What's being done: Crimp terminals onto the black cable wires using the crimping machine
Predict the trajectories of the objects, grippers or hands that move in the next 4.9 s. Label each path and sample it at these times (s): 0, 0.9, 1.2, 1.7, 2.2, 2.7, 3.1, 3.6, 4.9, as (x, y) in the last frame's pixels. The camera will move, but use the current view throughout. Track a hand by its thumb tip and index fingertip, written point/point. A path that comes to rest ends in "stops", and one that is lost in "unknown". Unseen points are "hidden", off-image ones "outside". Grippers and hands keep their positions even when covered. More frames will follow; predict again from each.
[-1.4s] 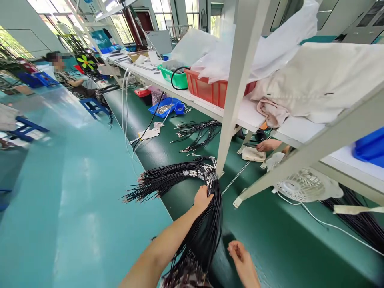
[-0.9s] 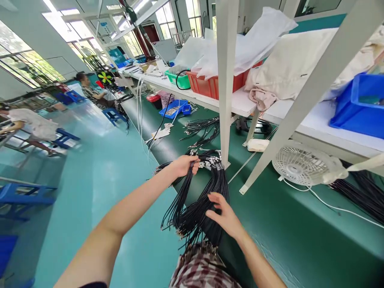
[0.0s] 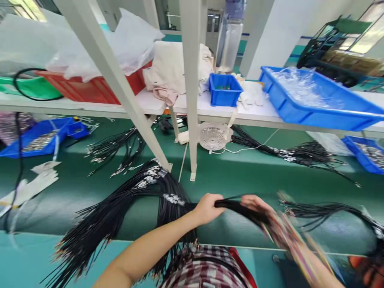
black cable bundle with white labels: (177, 201) (220, 239) (221, 234) (224, 229) (225, 225) (223, 225) (223, 226) (221, 233) (220, 230)
left hand: (226, 208)/(225, 212) (241, 200)/(236, 201) (231, 194)/(232, 197) (239, 195)/(238, 195) (236, 191)/(234, 191) (238, 189)/(235, 190) (241, 193)/(239, 196) (241, 195)/(231, 199) (236, 191)/(230, 195)
right hand: (246, 214)/(240, 202) (229, 216)/(224, 211) (235, 203)/(233, 208) (231, 213)/(228, 207) (232, 209)/(228, 194) (233, 212)/(225, 194) (234, 215)/(224, 198) (231, 219)/(228, 206) (232, 211)/(221, 192)

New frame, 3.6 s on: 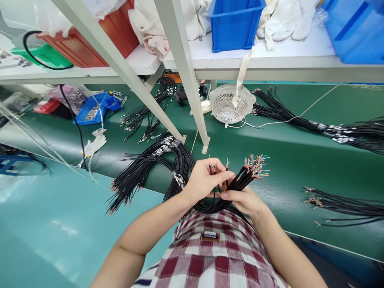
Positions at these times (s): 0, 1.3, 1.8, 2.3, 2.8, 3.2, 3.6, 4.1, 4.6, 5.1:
black cable bundle with white labels: (204, 207) (204, 208) (204, 207) (198, 178) (226, 187) (222, 199) (226, 207) (218, 190) (217, 197) (222, 190)
clear plastic wrap strip: hidden hidden hidden (189, 176) (226, 185) (226, 196) (234, 205) (231, 188) (257, 169) (383, 157)
left hand: (235, 174)/(224, 176) (230, 169)/(224, 172) (230, 168)/(223, 172) (192, 188)/(197, 177) (212, 189)/(211, 186) (217, 201)/(216, 196) (220, 208)/(219, 205) (227, 194)/(220, 196) (231, 200)/(227, 202) (229, 199)/(228, 196)
right hand: (220, 197)/(220, 183) (224, 189)/(217, 167) (224, 189)/(216, 171) (291, 154)/(287, 171) (306, 151)/(299, 160) (227, 193)/(226, 194) (230, 191)/(234, 192) (235, 195)/(231, 195) (264, 167)/(263, 171) outside

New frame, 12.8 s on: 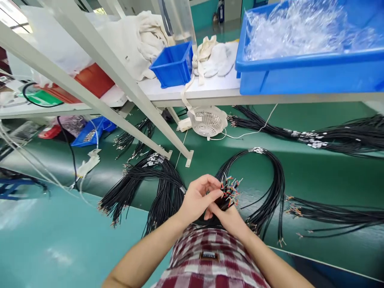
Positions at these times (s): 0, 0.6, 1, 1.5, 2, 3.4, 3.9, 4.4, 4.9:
black cable bundle with white labels: (198, 218) (194, 220) (196, 221) (197, 218) (198, 217) (203, 214) (205, 203) (204, 208) (206, 213)
clear plastic wrap strip: hidden hidden hidden hidden hidden (202, 209) (200, 195) (205, 203) (203, 187)
left hand: (223, 191)/(219, 187) (213, 197)/(209, 195) (218, 199)/(219, 194) (218, 193)/(215, 198) (214, 188)/(220, 183) (202, 226)/(198, 224) (204, 213)/(203, 215) (203, 221)/(207, 209) (202, 223)/(208, 225)
right hand: (206, 201)/(207, 213) (207, 213)/(207, 218) (208, 214)/(205, 220) (211, 210)/(205, 210) (215, 203)/(211, 208) (206, 201)/(211, 214) (221, 196)/(222, 189) (213, 198)/(212, 200) (203, 204)/(206, 183)

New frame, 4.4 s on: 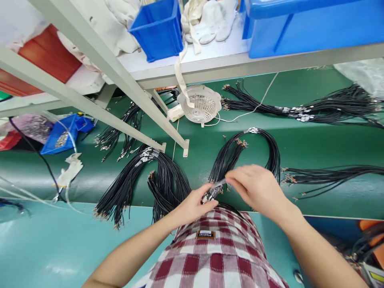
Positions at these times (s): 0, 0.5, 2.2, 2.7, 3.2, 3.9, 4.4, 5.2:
black cable bundle with white labels: (212, 193) (216, 196) hidden (254, 131) stops
black cable bundle with white labels: hidden hidden hidden (143, 157) (138, 156) (103, 155) (168, 169) (172, 194)
clear plastic wrap strip: (218, 186) (213, 171) hidden hidden hidden hidden hidden hidden
left hand: (218, 203)/(219, 192) (220, 205)/(225, 206) (178, 156)/(177, 153) (151, 153)/(152, 154) (141, 151)/(144, 152) (104, 138)/(108, 142) (206, 185)/(205, 184) (186, 170)/(185, 172)
right hand: (226, 180)/(224, 182) (216, 187)/(214, 167) unknown

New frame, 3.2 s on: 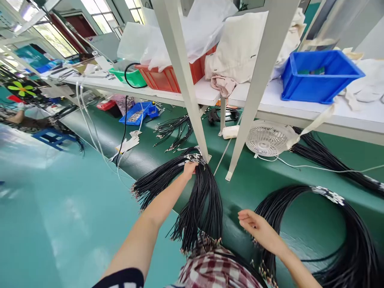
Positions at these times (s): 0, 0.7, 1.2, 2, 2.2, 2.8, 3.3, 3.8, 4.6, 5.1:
black cable bundle with white labels: (192, 161) (188, 158) (244, 204) (258, 246) (258, 246) (262, 245) (267, 251) (267, 252) (236, 216) (252, 227)
left hand: (197, 159)/(196, 159) (189, 140)/(193, 146) (283, 251)/(280, 246) (291, 231)/(282, 230) (291, 231)/(284, 232) (308, 251)/(297, 247) (313, 243)/(295, 234) (311, 241)/(297, 238) (239, 234)/(247, 212) (242, 234)/(237, 231)
right hand: (240, 221)/(238, 217) (224, 201)/(207, 208) (323, 261)/(296, 241) (281, 249)/(278, 253) (283, 250)/(279, 252) (283, 252)/(275, 259) (291, 252)/(277, 254) (293, 256)/(270, 252) unknown

